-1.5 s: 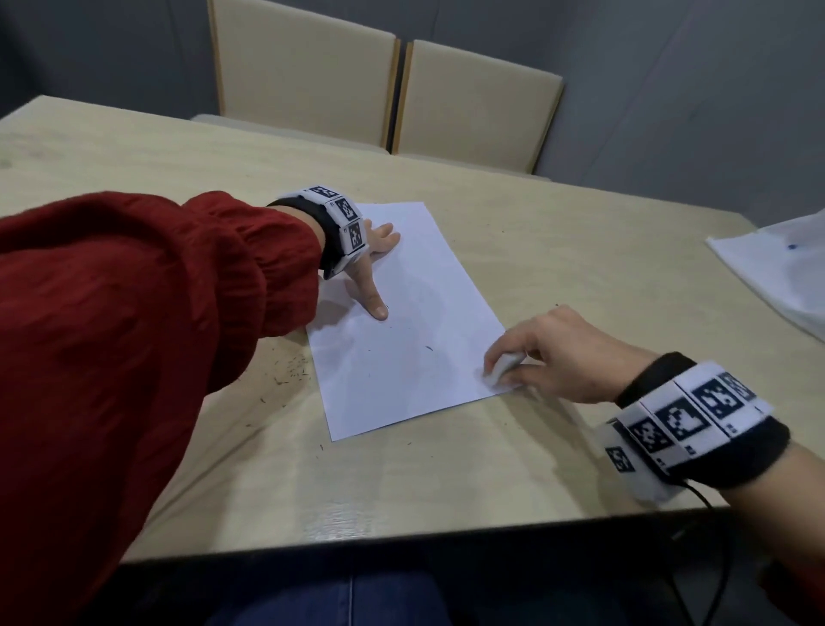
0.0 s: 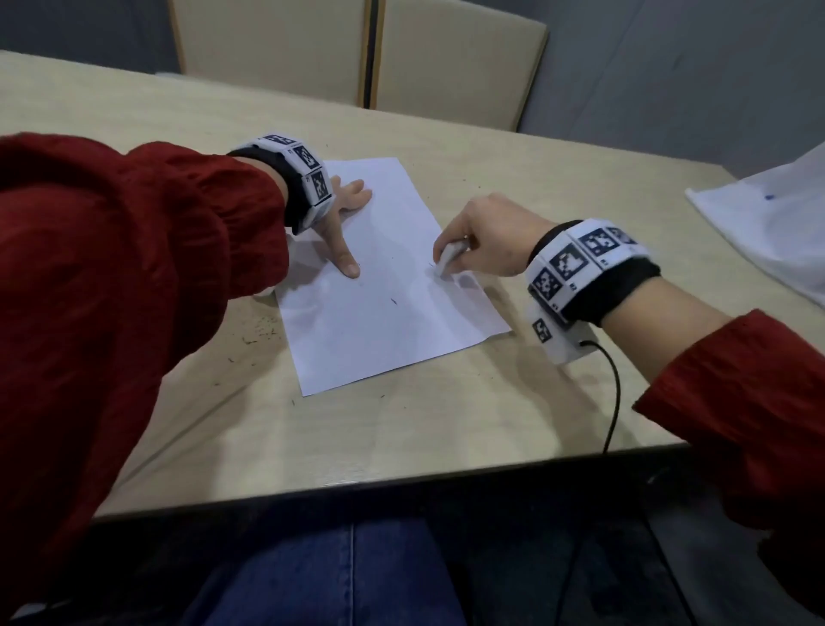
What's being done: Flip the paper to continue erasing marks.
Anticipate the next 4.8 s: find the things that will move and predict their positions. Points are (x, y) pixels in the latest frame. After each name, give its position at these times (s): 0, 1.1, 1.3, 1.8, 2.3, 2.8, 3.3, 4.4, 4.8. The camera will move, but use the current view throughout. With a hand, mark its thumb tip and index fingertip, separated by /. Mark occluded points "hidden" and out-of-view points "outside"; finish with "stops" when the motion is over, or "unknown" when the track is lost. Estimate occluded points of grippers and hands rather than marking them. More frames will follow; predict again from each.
white sheet of paper: (374, 268) (374, 268) (374, 268) (374, 268) (357, 264) (383, 154) (410, 17) (400, 41) (420, 232)
small white eraser: (450, 256) (415, 293) (425, 310) (432, 312) (473, 314) (513, 161) outside (565, 36) (606, 89)
left hand: (356, 283)/(365, 189) (392, 351)/(418, 286) (394, 348)/(416, 260) (393, 353)/(415, 260) (383, 337)/(392, 261) (382, 164)/(378, 40) outside outside (261, 41)/(269, 49)
right hand: (461, 260)/(445, 268) (420, 302)/(403, 294) (429, 321)/(407, 316) (430, 321)/(414, 320) (463, 329)/(462, 319) (530, 156)/(505, 170) outside (556, 24)/(551, 16) (604, 63)/(608, 50)

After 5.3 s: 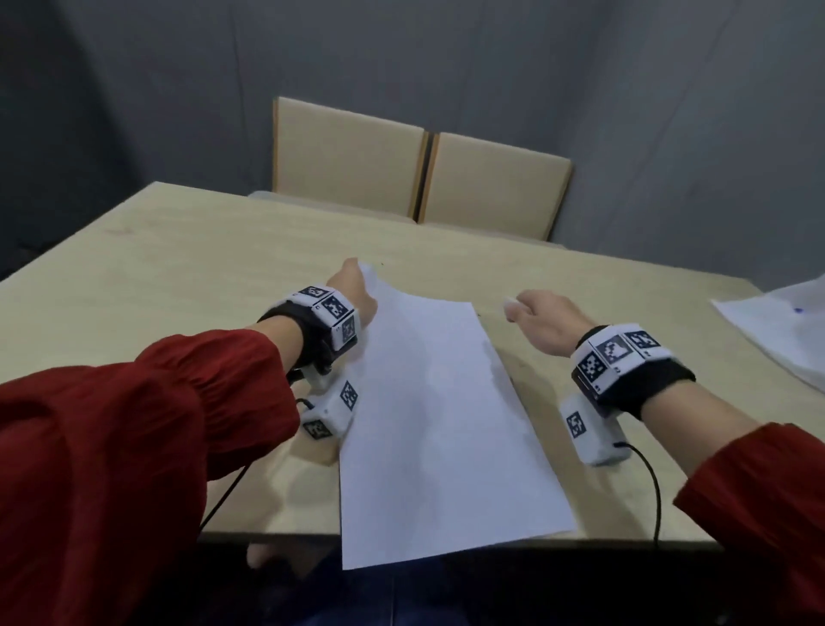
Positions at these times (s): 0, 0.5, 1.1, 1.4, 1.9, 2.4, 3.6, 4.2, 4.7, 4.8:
white sheet of paper: (434, 419) (431, 430) (430, 432) (430, 432) (430, 432) (430, 432) (445, 427) (445, 431) (425, 384) (408, 361)
small white eraser: (513, 306) (455, 310) (424, 303) (431, 290) (437, 299) (418, 288) (451, 293) (497, 361) (456, 315) (450, 306)
left hand: (362, 295)/(354, 265) (419, 361)/(405, 309) (425, 380)/(403, 331) (433, 380)/(393, 335) (426, 383)/(399, 325) (427, 386)/(387, 338) (447, 373)/(426, 316) (448, 378)/(439, 304) (443, 363)/(432, 297) (446, 360)/(407, 313)
right hand: (509, 300)/(518, 321) (451, 307)/(455, 309) (434, 313)/(440, 319) (438, 296)/(449, 306) (442, 305)/(453, 312) (423, 297)/(437, 303) (455, 302)/(447, 296) (500, 367)/(486, 366) (464, 313)/(449, 316) (457, 305)/(442, 306)

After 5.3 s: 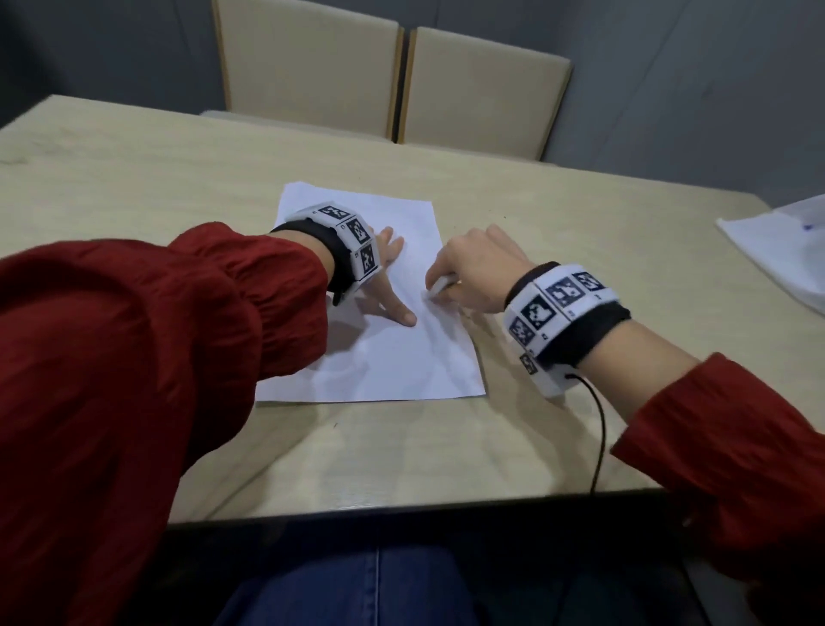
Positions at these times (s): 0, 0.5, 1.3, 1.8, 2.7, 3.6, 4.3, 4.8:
white sheet of paper: (370, 294) (370, 294) (370, 294) (370, 294) (370, 294) (384, 294) (354, 297) (352, 347)
small white eraser: (441, 285) (414, 244) (458, 312) (464, 342) (441, 304) hidden (443, 304) (418, 307)
left hand: (408, 323)/(397, 233) (375, 327)/(388, 233) (373, 330)/(385, 233) (374, 332)/(384, 231) (375, 332)/(387, 233) (350, 322)/(337, 277) (433, 395)/(384, 290) (400, 377)/(394, 279)
right hand: (448, 282)/(438, 292) (427, 251)/(414, 261) (459, 317)/(448, 324) (470, 351)/(451, 359) (445, 309)/(430, 314) (494, 310)/(491, 308) (437, 320)/(459, 315) (424, 317)/(410, 316)

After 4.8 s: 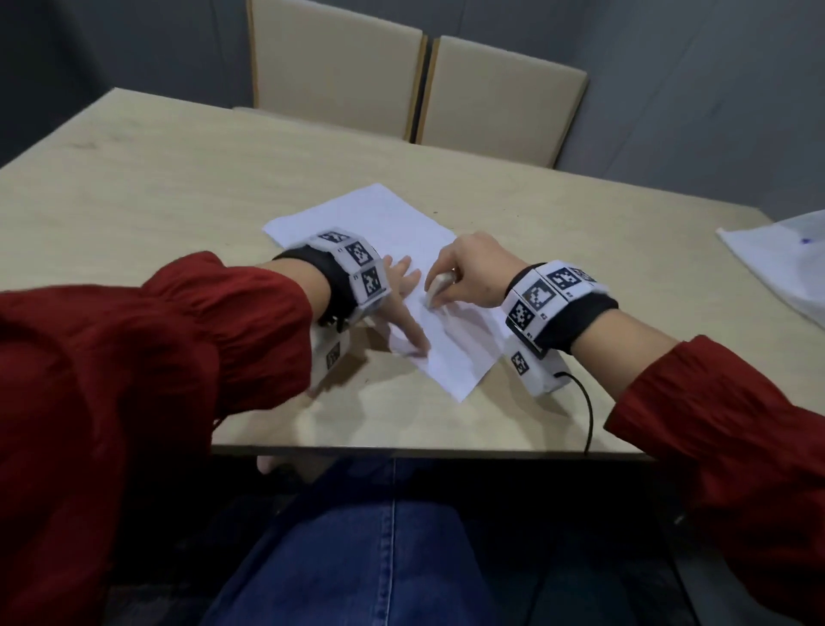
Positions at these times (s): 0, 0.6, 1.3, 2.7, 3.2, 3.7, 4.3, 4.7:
white sheet of paper: (402, 278) (402, 278) (402, 278) (402, 278) (402, 278) (402, 278) (425, 297) (453, 240)
small white eraser: (438, 288) (452, 289) (461, 330) (467, 360) (467, 364) (466, 385) (539, 300) (574, 207)
left hand: (421, 347)/(417, 265) (400, 315)/(406, 264) (404, 320)/(409, 267) (402, 308)/(410, 269) (403, 309)/(411, 270) (403, 311)/(411, 271) (384, 301)/(396, 267) (358, 223)/(347, 186)
right hand: (443, 297)/(431, 295) (449, 308)/(440, 302) (459, 345)/(448, 338) (459, 375)/(453, 368) (462, 382)/(458, 374) (462, 402)/(447, 390) (528, 317)/(534, 314) (559, 216)/(555, 226)

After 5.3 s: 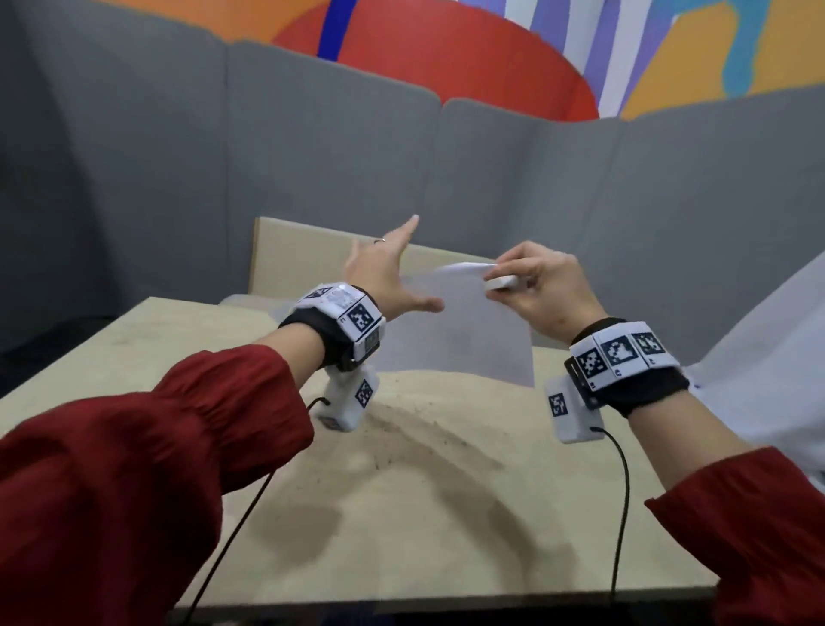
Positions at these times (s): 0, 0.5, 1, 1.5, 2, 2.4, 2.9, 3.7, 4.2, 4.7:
white sheet of paper: (445, 325) (426, 272) (422, 290) (418, 344) (414, 418) (374, 479) stops
small white eraser: (503, 281) (526, 278) (488, 319) (483, 314) (461, 337) (374, 439) (333, 441) (328, 468) (346, 478) (385, 492)
left hand: (441, 303)/(415, 226) (379, 237)/(378, 240) (383, 208)/(363, 214) (349, 260)/(328, 252) (306, 391)/(303, 406) (276, 461)/(267, 441) (289, 496)/(300, 436) (289, 503)/(301, 437) stops
right hand: (486, 292)/(486, 279) (506, 281)/(507, 280) (473, 332)/(474, 322) (469, 330)/(471, 325) (455, 349)/(461, 343) (378, 442)/(368, 442) (337, 439)/(325, 444) (328, 473)/(320, 472) (343, 480)/(336, 480) (381, 494)/(375, 491)

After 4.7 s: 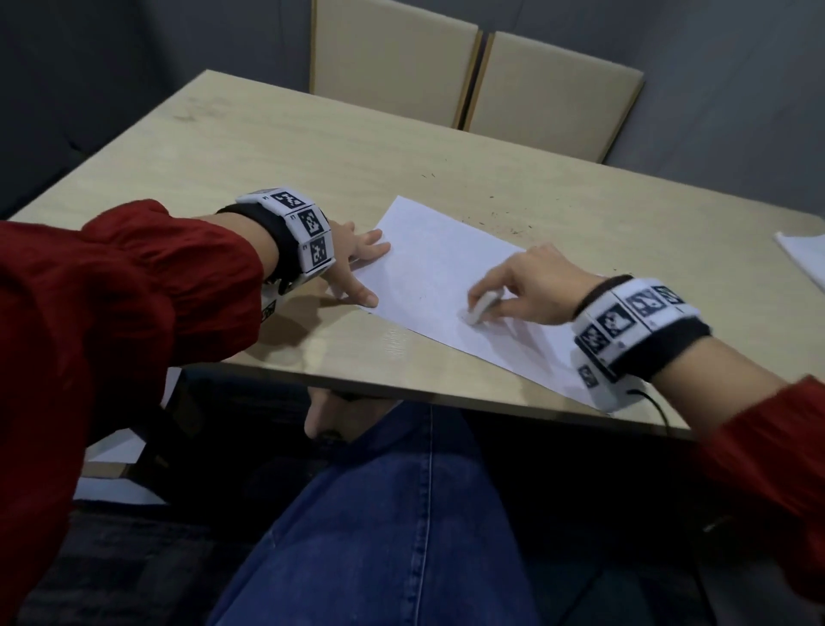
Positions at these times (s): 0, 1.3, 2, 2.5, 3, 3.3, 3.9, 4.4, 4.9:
white sheet of paper: (480, 294) (469, 289) (462, 286) stops
small white eraser: (482, 306) (445, 305) (598, 331) (628, 334) (405, 283) (553, 295) (547, 279) (555, 272) (541, 260)
left hand: (374, 302)/(384, 240) (401, 333)/(411, 256) (398, 333)/(410, 259) (397, 333)/(409, 259) (385, 328)/(403, 244) (387, 332)/(399, 245) (386, 328)/(393, 239) (389, 330)/(394, 239) (387, 328)/(386, 238)
right hand: (477, 308)/(470, 304) (451, 304)/(456, 312) (604, 329)/(610, 341) (638, 340)/(634, 345) (400, 299)/(401, 299) (555, 304)/(564, 305) (547, 284)/(557, 287) (550, 271)/(566, 278) (539, 263)/(550, 270)

